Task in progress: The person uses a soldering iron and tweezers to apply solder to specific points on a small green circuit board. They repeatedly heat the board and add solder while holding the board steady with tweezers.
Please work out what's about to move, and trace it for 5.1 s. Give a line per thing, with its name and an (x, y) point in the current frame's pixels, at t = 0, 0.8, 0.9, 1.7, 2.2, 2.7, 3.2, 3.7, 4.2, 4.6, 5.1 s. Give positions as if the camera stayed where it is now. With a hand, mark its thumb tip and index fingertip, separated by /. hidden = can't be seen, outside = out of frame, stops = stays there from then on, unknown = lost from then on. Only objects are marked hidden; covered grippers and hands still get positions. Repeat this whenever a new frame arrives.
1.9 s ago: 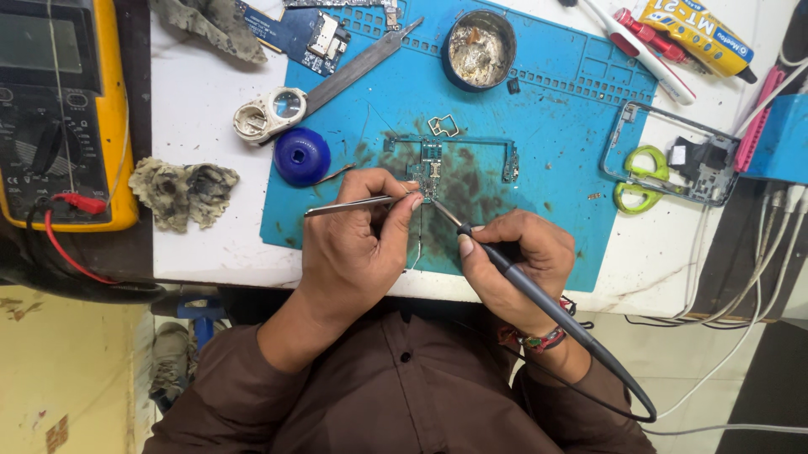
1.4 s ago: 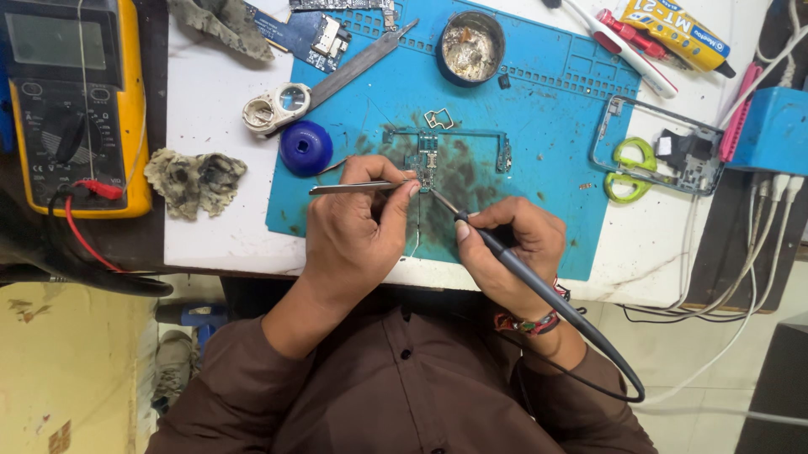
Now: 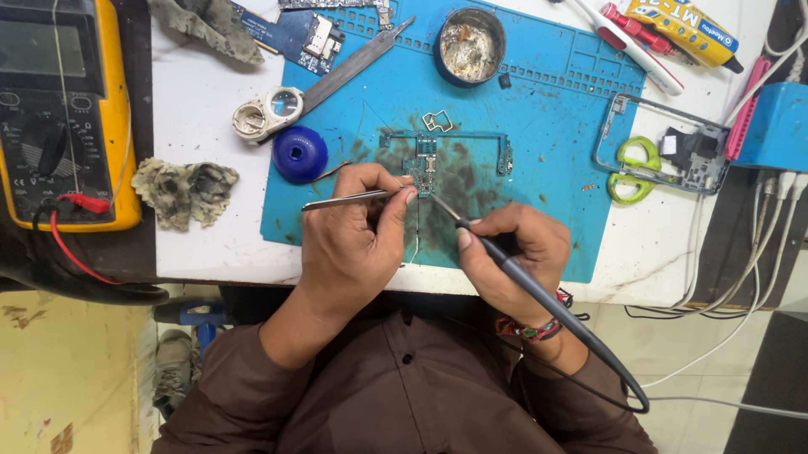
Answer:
grey soldering iron: (526, 281) (521, 271) (521, 271) (509, 229) (512, 260) (515, 281) (512, 279) (512, 279) (518, 277) (525, 276) (516, 276)
metal tweezers: (359, 198) (358, 201) (358, 201) (356, 202) (347, 199) (350, 199) (349, 201) (348, 201) (355, 189) (355, 200) (354, 217)
left hand: (408, 188)/(390, 185) (409, 192)/(393, 186) (409, 193)/(393, 187) (411, 196)/(391, 188) (404, 191)/(383, 183) (399, 191)/(382, 184) (401, 191)/(385, 188) (399, 192)/(383, 189) (392, 161)/(378, 165) (348, 8)/(346, 0) (395, 187)/(391, 163)
right hand: (465, 230)/(479, 230) (461, 217)/(475, 214) (462, 217)/(476, 214) (492, 192)/(499, 156) (470, 220)/(511, 179) (458, 235)/(472, 232) (454, 234)/(465, 228) (454, 234)/(465, 230) (465, 228)/(479, 224) (468, 224)/(483, 221) (461, 223)/(474, 217)

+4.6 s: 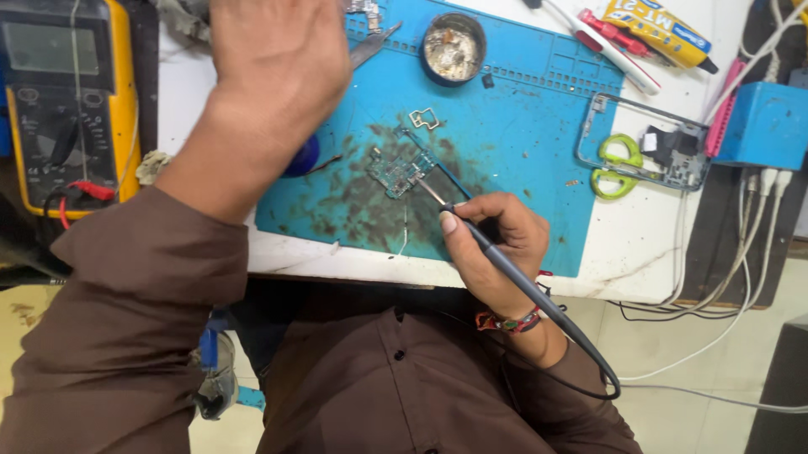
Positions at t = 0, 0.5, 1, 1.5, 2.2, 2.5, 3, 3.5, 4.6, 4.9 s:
grey soldering iron: (504, 264) (495, 264) (486, 266) (484, 265) (490, 263) (493, 265) (489, 264) stops
metal tweezers: (338, 190) (336, 205) (315, 206) (312, 203) (316, 42) (314, 107) (310, 214) (286, 229) (323, 200) (324, 198)
left hand: (331, 14)/(329, 8) (375, 177)/(370, 155) (371, 190)/(360, 181) (368, 186)/(355, 180) (311, 81)/(292, 104) unknown
right hand: (449, 216)/(463, 212) (443, 215)/(455, 209) (433, 221)/(445, 218) (431, 222)/(441, 218) (438, 217)/(451, 216) (440, 220)/(454, 216) (438, 221)/(451, 215) (438, 218)/(451, 212) (432, 221)/(441, 217) (432, 222)/(442, 218)

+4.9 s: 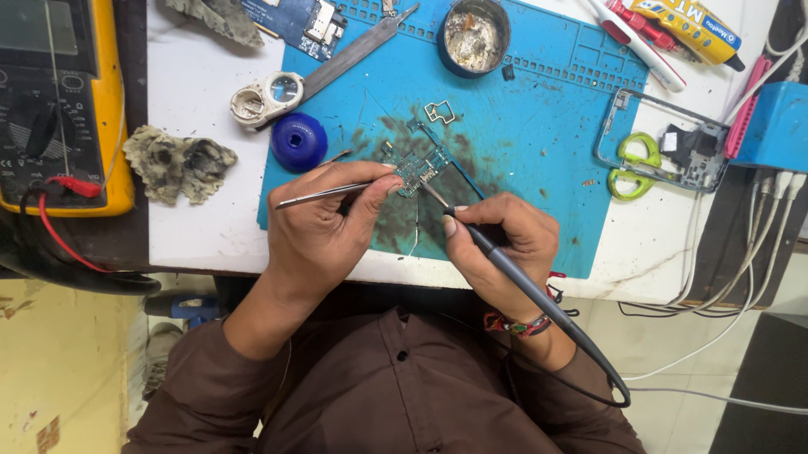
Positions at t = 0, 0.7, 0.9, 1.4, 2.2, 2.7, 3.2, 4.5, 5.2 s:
grey soldering iron: (508, 266) (506, 266) (506, 266) (507, 266) (510, 269) (510, 269) (508, 269) (495, 282) (492, 277)
right hand: (452, 219)/(463, 215) (452, 218)/(463, 215) (452, 219)/(463, 216) (451, 218)/(459, 213) (456, 219)/(467, 218) (455, 219)/(467, 218) (452, 221)/(464, 220) (434, 237)/(448, 232) (433, 236)/(445, 227)

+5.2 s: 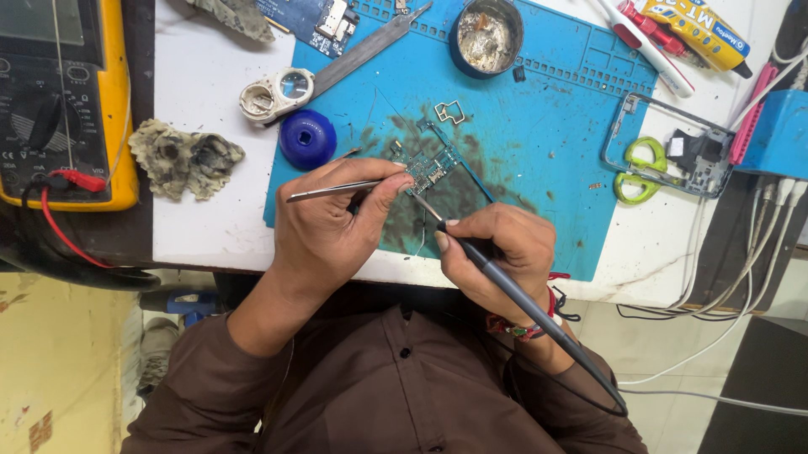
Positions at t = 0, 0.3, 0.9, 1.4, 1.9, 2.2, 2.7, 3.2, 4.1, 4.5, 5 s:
grey soldering iron: (501, 279) (500, 277) (508, 254) (500, 283) (461, 248) (535, 260) (531, 261) (530, 258) (527, 255) (523, 251) (522, 250)
metal tweezers: (347, 188) (349, 186) (322, 183) (310, 187) (300, 198) (348, 206) (367, 206) stops
small green circuit board: (428, 166) (428, 166) (430, 164) (425, 159) (448, 160) (439, 163) stops
left hand: (405, 179)/(399, 169) (406, 179)/(398, 166) (395, 176)/(384, 163) (389, 178)/(376, 159) (377, 188)/(366, 165) (408, 196)/(392, 152) (420, 197)/(416, 179) stops
right hand: (443, 237)/(456, 228) (441, 232)/(454, 224) (480, 193)/(500, 171) (460, 222)/(466, 199) (431, 189)/(459, 171) (507, 203)/(535, 178) (473, 212)/(489, 209) (472, 211)/(488, 209) (472, 206)/(488, 204) (470, 205)/(485, 198) (469, 205)/(483, 196)

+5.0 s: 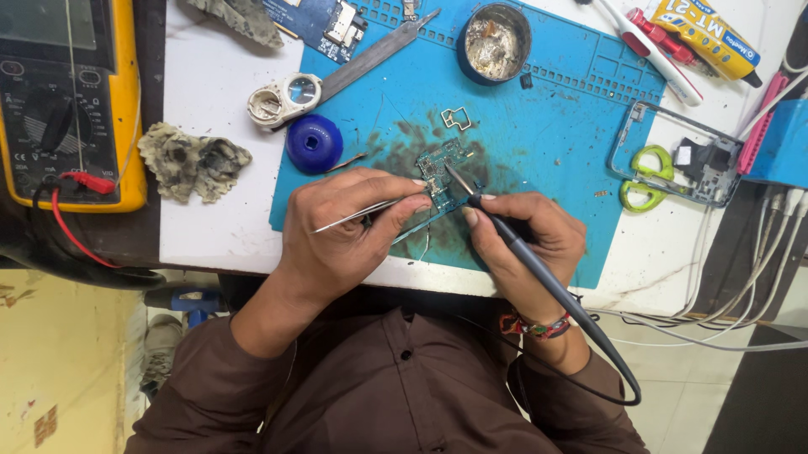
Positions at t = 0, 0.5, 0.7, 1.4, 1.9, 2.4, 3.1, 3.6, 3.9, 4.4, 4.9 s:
grey soldering iron: (526, 257) (525, 254) (524, 253) (538, 256) (492, 246) (500, 242) (460, 280) (517, 272) stops
metal tweezers: (366, 211) (368, 209) (368, 209) (371, 208) (345, 218) (333, 222) (323, 199) (347, 197) stops
small green circuit board: (442, 169) (442, 169) (442, 169) (442, 169) (441, 178) (451, 180) (418, 176) stops
left hand: (425, 203)/(420, 185) (426, 204)/(421, 186) (425, 204)/(420, 186) (426, 205)/(419, 185) (410, 213)/(393, 185) (401, 208)/(384, 182) (393, 185)/(381, 167) (406, 189)/(397, 179) stops
right hand: (473, 211)/(487, 203) (472, 210)/(486, 199) (471, 208)/(487, 197) (486, 207)/(495, 184) (466, 212)/(462, 164) (456, 218)/(482, 161) (426, 234)/(439, 207) (463, 222)/(479, 215) (460, 225)/(475, 220) stops

